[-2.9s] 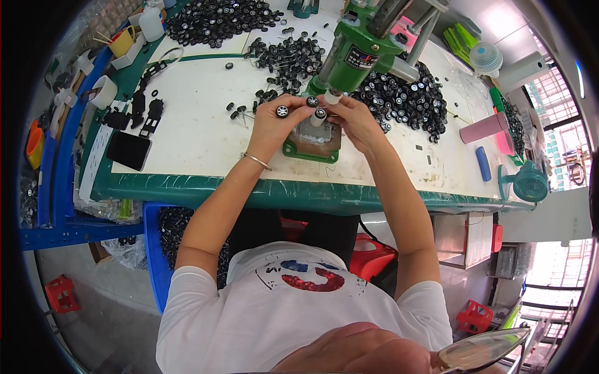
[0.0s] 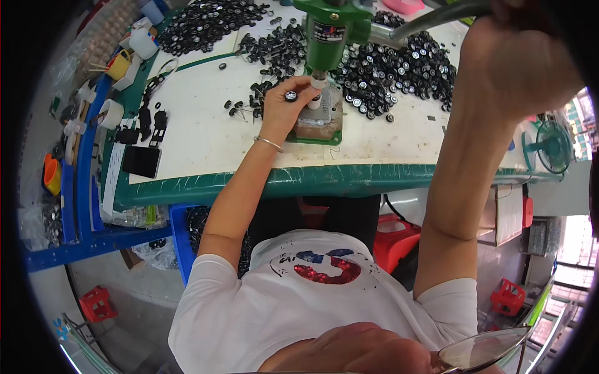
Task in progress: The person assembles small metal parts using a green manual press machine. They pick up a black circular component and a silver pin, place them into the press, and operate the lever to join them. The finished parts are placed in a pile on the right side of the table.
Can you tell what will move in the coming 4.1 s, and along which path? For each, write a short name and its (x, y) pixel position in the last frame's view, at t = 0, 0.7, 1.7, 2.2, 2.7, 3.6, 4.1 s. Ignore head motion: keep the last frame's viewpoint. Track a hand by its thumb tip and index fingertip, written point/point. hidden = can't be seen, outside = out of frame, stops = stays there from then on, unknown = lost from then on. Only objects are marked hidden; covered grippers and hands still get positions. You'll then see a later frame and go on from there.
bunch of black wheels on axles: (292, 95) (233, 103) (257, 99) (264, 101) (269, 107) (273, 99) (298, 87)
small black wheel: hidden hidden hidden (378, 114) (387, 127) (315, 96) hidden
left hand: (318, 93)/(315, 83) (254, 97)/(253, 94) (271, 99)/(273, 94) (280, 102)/(281, 98) (285, 107)/(287, 103) (290, 101)/(290, 96) (320, 93)/(317, 87)

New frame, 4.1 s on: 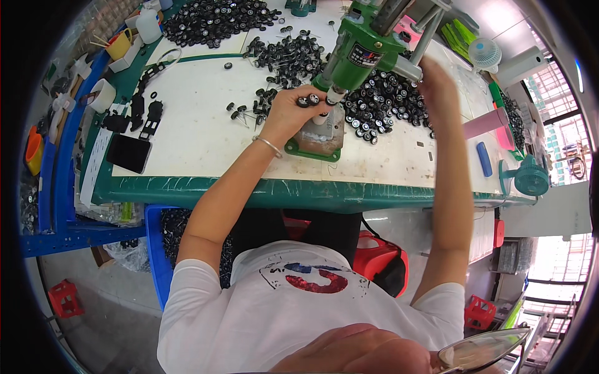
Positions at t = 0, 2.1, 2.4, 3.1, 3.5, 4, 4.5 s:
metal press lever: (426, 37) hidden (424, 40) (433, 51) stops
bunch of black wheels on axles: (308, 100) (308, 94) (258, 102) (256, 96) (281, 94) (295, 96) (301, 95)
small black wheel: hidden hidden hidden (373, 137) (340, 111) (325, 108) (326, 111)
left hand: (329, 110)/(326, 103) (323, 98)/(321, 94) (280, 106)/(276, 111) (273, 98)/(269, 98) (292, 100)/(290, 97) (307, 103)/(304, 104) (314, 104)/(311, 104)

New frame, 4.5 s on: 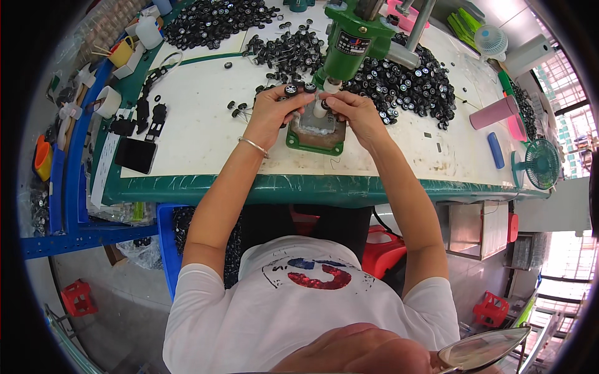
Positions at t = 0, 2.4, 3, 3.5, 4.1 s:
metal press lever: (420, 23) (433, 17) (420, 31) stops
bunch of black wheels on axles: (298, 90) (307, 82) (176, 212) hidden hidden
small black wheel: hidden hidden hidden (368, 127) (333, 104)
left hand: (311, 98)/(308, 98) (312, 90)/(312, 89) (174, 219)/(172, 203) (239, 114)/(228, 116) (229, 120)/(226, 117)

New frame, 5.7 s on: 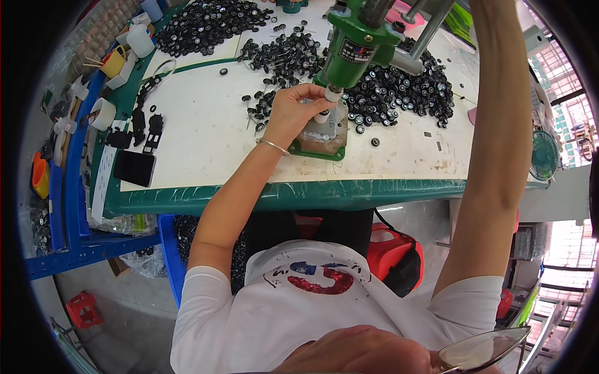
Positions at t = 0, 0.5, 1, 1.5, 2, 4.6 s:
metal press lever: hidden (466, 52) (425, 18) (413, 37) (413, 37) hidden
bunch of black wheels on axles: (314, 97) (308, 100) (299, 84) (231, 100) (225, 89) (309, 93)
small black wheel: (375, 142) (375, 142) (375, 142) (375, 142) (362, 122) (322, 109)
left hand: (331, 105)/(328, 97) (326, 107)/(322, 97) (305, 91)/(305, 81) (245, 103)/(235, 106) (241, 89)/(238, 89) (325, 100)/(324, 87)

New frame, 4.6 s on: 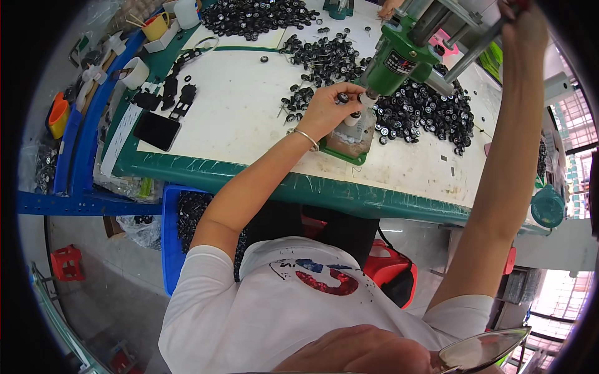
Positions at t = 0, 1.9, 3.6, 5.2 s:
metal press lever: hidden (458, 54) (469, 61) (463, 51)
bunch of black wheels on axles: (346, 97) (291, 100) (345, 100) (280, 87)
left hand: (360, 107)/(361, 95) (310, 100)/(313, 97) (365, 110)/(363, 107) (298, 86)/(294, 84)

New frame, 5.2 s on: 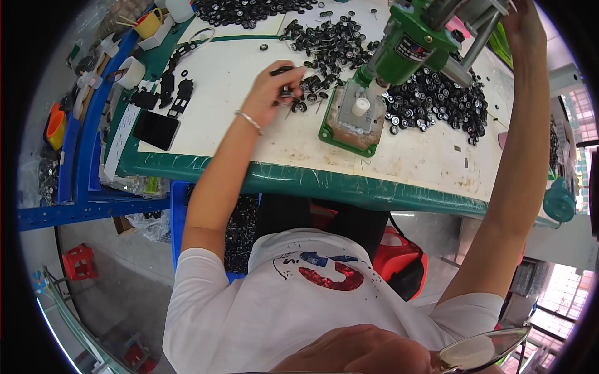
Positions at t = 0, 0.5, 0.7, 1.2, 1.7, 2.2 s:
metal press lever: (482, 37) (477, 59) stops
bunch of black wheels on axles: (283, 75) (280, 97) (283, 101) (294, 87) (324, 86) (345, 84)
small black wheel: hidden hidden (425, 127) (387, 105) (364, 102) (363, 102)
left hand: (302, 73)/(298, 71) (291, 109)/(288, 98) (290, 111)/(286, 101) (313, 94)/(311, 83) (345, 92)/(344, 90) (376, 97)/(374, 93)

